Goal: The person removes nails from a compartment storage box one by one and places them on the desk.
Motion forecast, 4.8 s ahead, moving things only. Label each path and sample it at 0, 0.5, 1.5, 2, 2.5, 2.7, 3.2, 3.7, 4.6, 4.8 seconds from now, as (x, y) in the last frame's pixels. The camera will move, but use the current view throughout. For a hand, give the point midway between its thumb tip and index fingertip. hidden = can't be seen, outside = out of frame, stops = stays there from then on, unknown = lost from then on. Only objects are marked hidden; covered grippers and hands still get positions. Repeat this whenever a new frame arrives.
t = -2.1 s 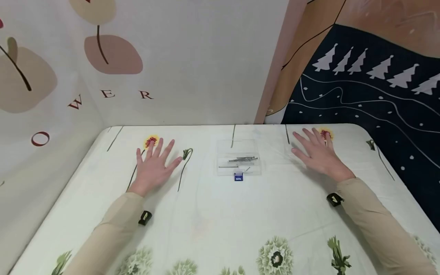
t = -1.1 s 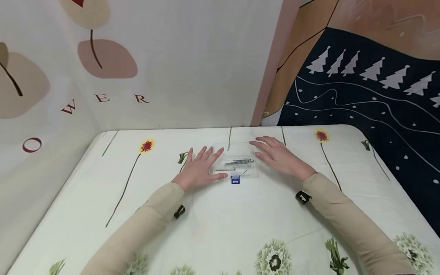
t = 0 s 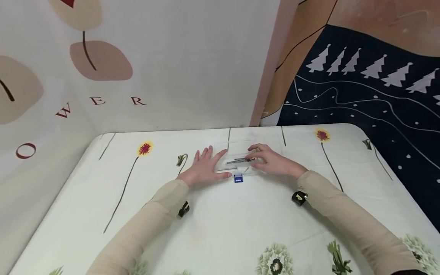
long steel nail: (244, 160) (244, 162) (245, 161) (249, 158) (253, 158) (256, 157) (265, 156) (274, 156) (286, 154) (288, 154)
right hand: (243, 162) (242, 165) (244, 161) (247, 158) (252, 156) (255, 156) (264, 154) (274, 153) (286, 153) (288, 153)

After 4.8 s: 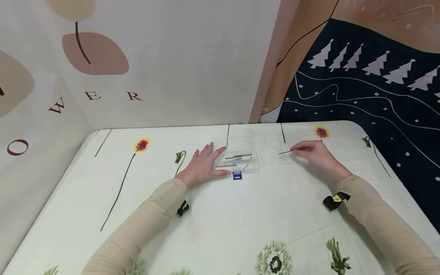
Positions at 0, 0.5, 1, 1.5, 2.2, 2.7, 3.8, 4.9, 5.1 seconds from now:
right hand: (287, 150) (290, 150) (291, 150) (289, 147) (272, 148) (262, 150) (245, 160) stops

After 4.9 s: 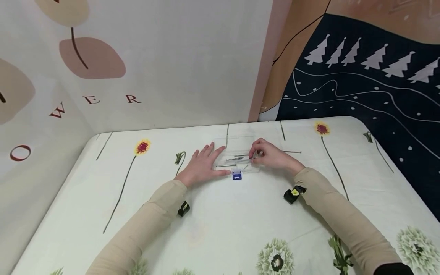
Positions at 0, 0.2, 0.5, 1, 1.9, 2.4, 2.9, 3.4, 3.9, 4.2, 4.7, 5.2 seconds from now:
long steel nail: (243, 158) (243, 158) (244, 159) (251, 156) (258, 154) (267, 153) (276, 154) (286, 154) (295, 153) (300, 152) stops
right hand: (245, 160) (245, 160) (245, 160) (248, 154) (259, 152) (268, 151) (278, 152) (287, 150) (296, 149) (301, 149) (305, 148) (296, 149)

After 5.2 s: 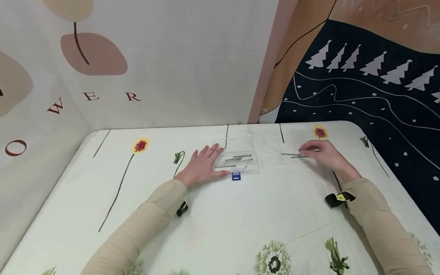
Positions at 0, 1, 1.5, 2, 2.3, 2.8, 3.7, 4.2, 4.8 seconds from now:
long steel nail: hidden (240, 159) (240, 159) (240, 159) (240, 159) (240, 159) (241, 159) (247, 158) (252, 156)
right hand: (295, 151) (268, 150) (257, 151) (247, 155) (244, 157) (243, 162) (243, 160) (245, 158) (249, 155)

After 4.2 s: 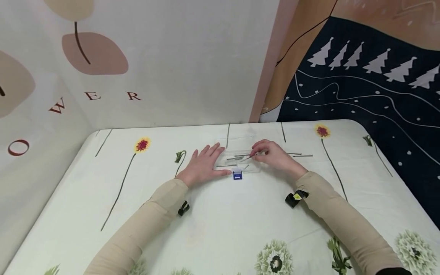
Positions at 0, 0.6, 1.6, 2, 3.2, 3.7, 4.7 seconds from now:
long steel nail: (248, 157) (253, 156) (267, 151) (276, 150) (298, 151) (304, 153) (308, 163)
right hand: (247, 157) (250, 154) (267, 149) (275, 147) (296, 148) (303, 149) (309, 151)

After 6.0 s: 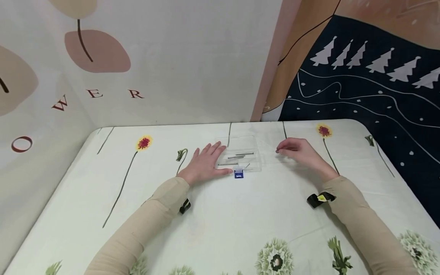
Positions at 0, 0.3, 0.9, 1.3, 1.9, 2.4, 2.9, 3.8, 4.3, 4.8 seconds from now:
right hand: (273, 150) (265, 151) (253, 152) (242, 154) (231, 160) (229, 161) (229, 162) (226, 162) stops

